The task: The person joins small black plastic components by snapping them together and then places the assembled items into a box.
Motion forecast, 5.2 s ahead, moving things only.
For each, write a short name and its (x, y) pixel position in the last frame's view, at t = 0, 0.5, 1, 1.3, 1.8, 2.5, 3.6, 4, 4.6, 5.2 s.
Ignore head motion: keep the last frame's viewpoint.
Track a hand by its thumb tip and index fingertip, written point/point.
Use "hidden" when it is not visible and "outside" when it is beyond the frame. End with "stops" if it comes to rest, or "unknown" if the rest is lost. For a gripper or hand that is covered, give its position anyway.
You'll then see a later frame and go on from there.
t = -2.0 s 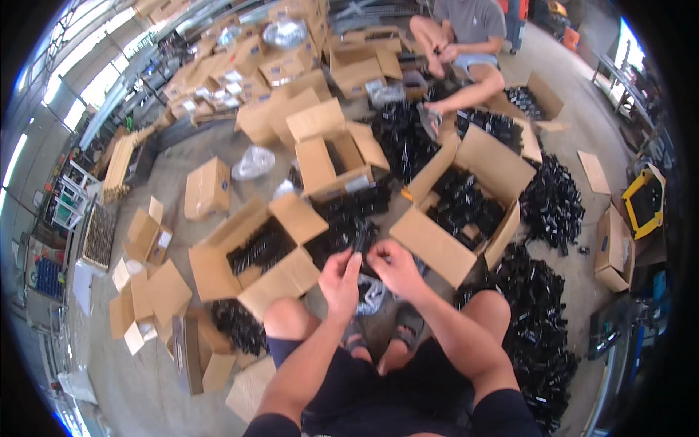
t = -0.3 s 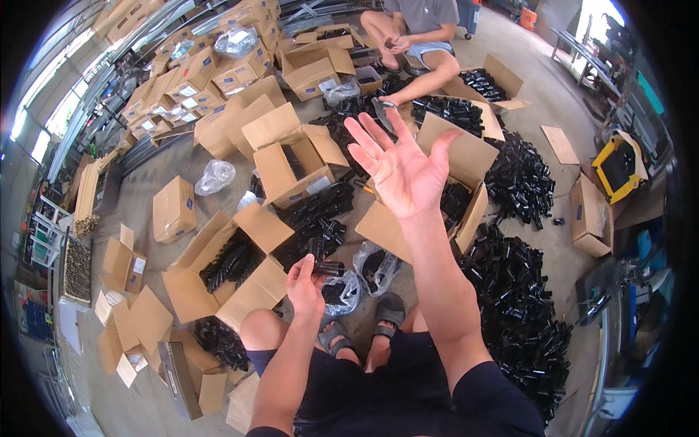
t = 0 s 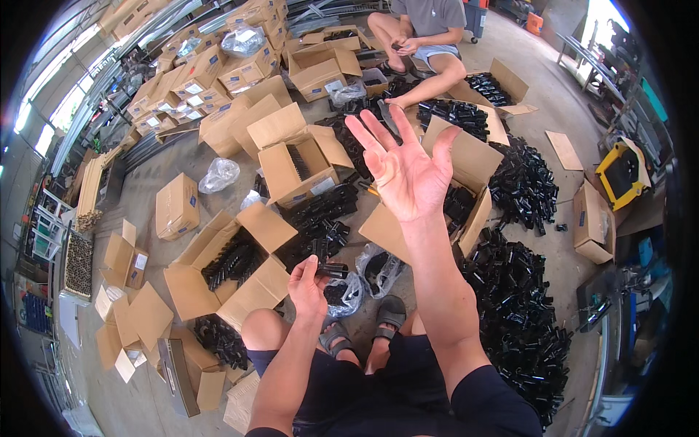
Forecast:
black plastic joint assembly: (327, 264) (314, 260) (327, 277) (343, 257) (337, 256) (349, 260) (335, 260) (319, 257) (299, 252) (319, 259)
left hand: (311, 259)/(313, 260) (298, 256)/(302, 257) (319, 263)/(332, 264) (334, 266)/(333, 250) (338, 270)/(332, 255) (343, 273)/(340, 259) (339, 272)/(333, 258) (321, 262)/(315, 253) (302, 260)/(291, 252) (321, 271)/(309, 265)
right hand: (458, 130)/(403, 104) (343, 237)/(339, 209) (334, 285)/(323, 266) (340, 261)/(339, 247) (335, 259)/(334, 245) (341, 267)/(338, 252) (341, 259)/(335, 244) (377, 258)/(383, 258) (347, 296)/(348, 292) (333, 255)/(328, 248)

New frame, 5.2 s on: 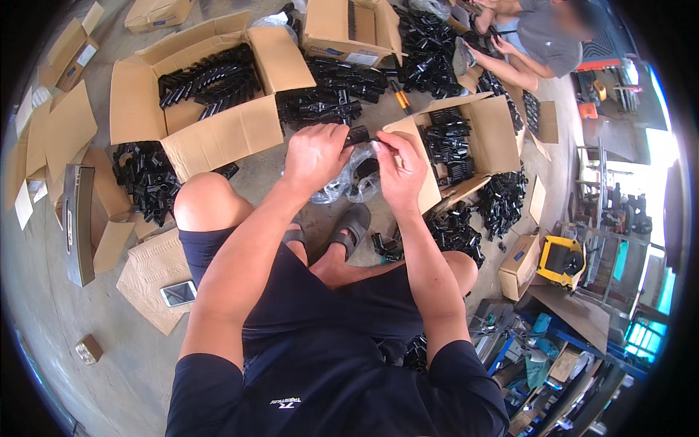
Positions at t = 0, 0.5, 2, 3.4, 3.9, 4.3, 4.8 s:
black plastic joint assembly: (356, 137) (355, 144) (356, 138) (349, 136) (342, 154) stops
left hand: (347, 150)/(342, 137) (348, 155)/(347, 142) (347, 151)/(346, 141) (352, 147)/(342, 133) (346, 164)/(338, 149) (342, 163)/(333, 147) (342, 168)/(332, 152)
right hand: (380, 145)/(383, 135) (360, 152)/(359, 141) (359, 153)/(357, 146) (440, 142)/(416, 123) (556, 164)/(549, 121) (551, 165)/(551, 125) (561, 167)/(567, 130)

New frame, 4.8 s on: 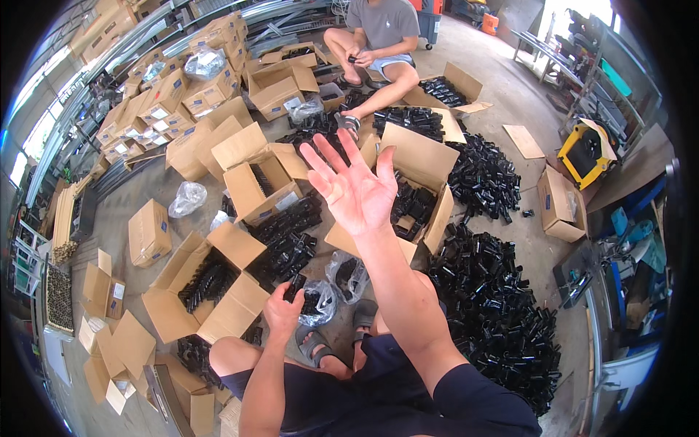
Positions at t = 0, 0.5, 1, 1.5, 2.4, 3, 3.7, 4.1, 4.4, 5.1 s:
black plastic joint assembly: (295, 287) (308, 293) (317, 303) (309, 298) (309, 298) (309, 298) (309, 298) (308, 296) (309, 295) (294, 283)
left hand: (301, 292)/(291, 286) (312, 298)/(305, 293) (317, 301)/(312, 304) (313, 245)/(325, 245) (305, 286)/(312, 306) (347, 164)/(361, 176) (293, 296)/(290, 303) (310, 305)/(300, 302) (308, 306)/(301, 309) (300, 275)/(294, 276)

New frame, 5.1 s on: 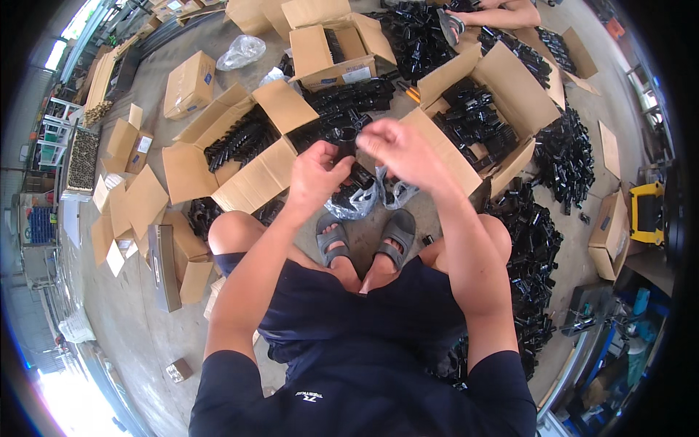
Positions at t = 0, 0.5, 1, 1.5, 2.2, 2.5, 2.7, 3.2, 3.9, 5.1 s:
black plastic joint assembly: (351, 172) (343, 166) (308, 155) (308, 159) (308, 163) (310, 166) (313, 165) (325, 168) (307, 133) (330, 154)
left hand: (351, 160)/(343, 158) (357, 169)/(359, 151) (334, 163)/(335, 146) (331, 173)/(332, 155) (337, 178)/(335, 158) (343, 181)/(340, 161) (342, 178)/(338, 159) (348, 181)/(345, 167) (323, 149)/(325, 148) (346, 156)/(345, 151)
right hand: (362, 142)/(365, 139) (373, 163)/(372, 150) (359, 162)/(358, 137) (360, 174)/(360, 142) (356, 173)/(356, 142) (353, 171)/(355, 145) (354, 169)/(355, 148) (357, 170)/(359, 153) (397, 180)/(402, 178) (365, 153)/(364, 145)

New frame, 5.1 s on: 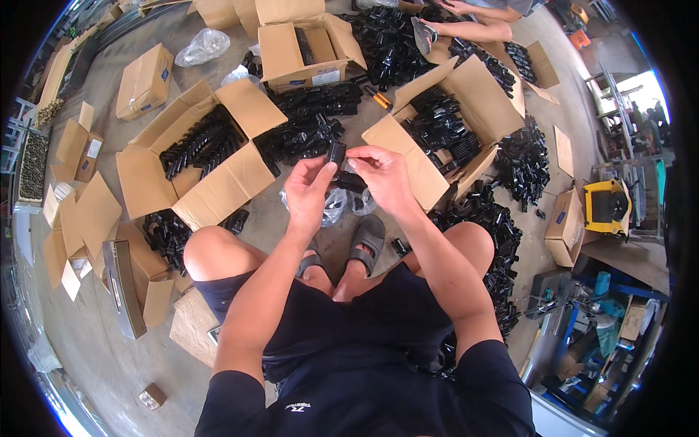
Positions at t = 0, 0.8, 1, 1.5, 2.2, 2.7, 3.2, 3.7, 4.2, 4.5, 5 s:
right hand: (351, 162)/(349, 154) (342, 164)/(340, 164) (338, 168)/(337, 166) (343, 171)/(345, 170) (349, 165)/(347, 171) (354, 162)/(350, 161) stops

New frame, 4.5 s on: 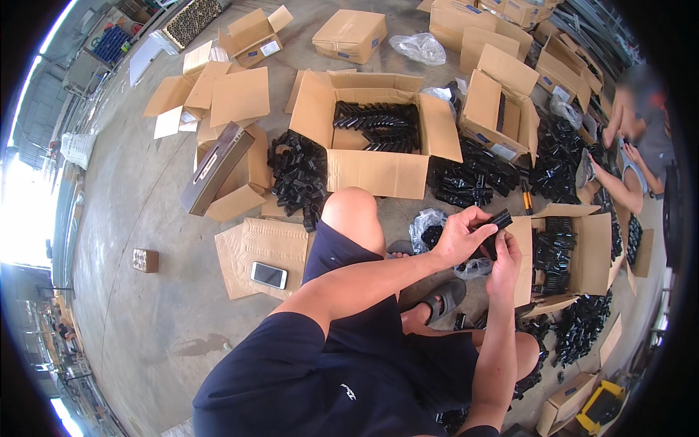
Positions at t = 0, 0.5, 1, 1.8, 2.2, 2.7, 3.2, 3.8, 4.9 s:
left hand: (493, 229)/(492, 223) (494, 227)/(493, 221) (494, 229)/(493, 223) (491, 228)/(491, 221) (491, 228)/(490, 222) (491, 229)/(490, 223) (481, 211)/(481, 205) (487, 225)/(489, 216) (481, 246)/(499, 217)

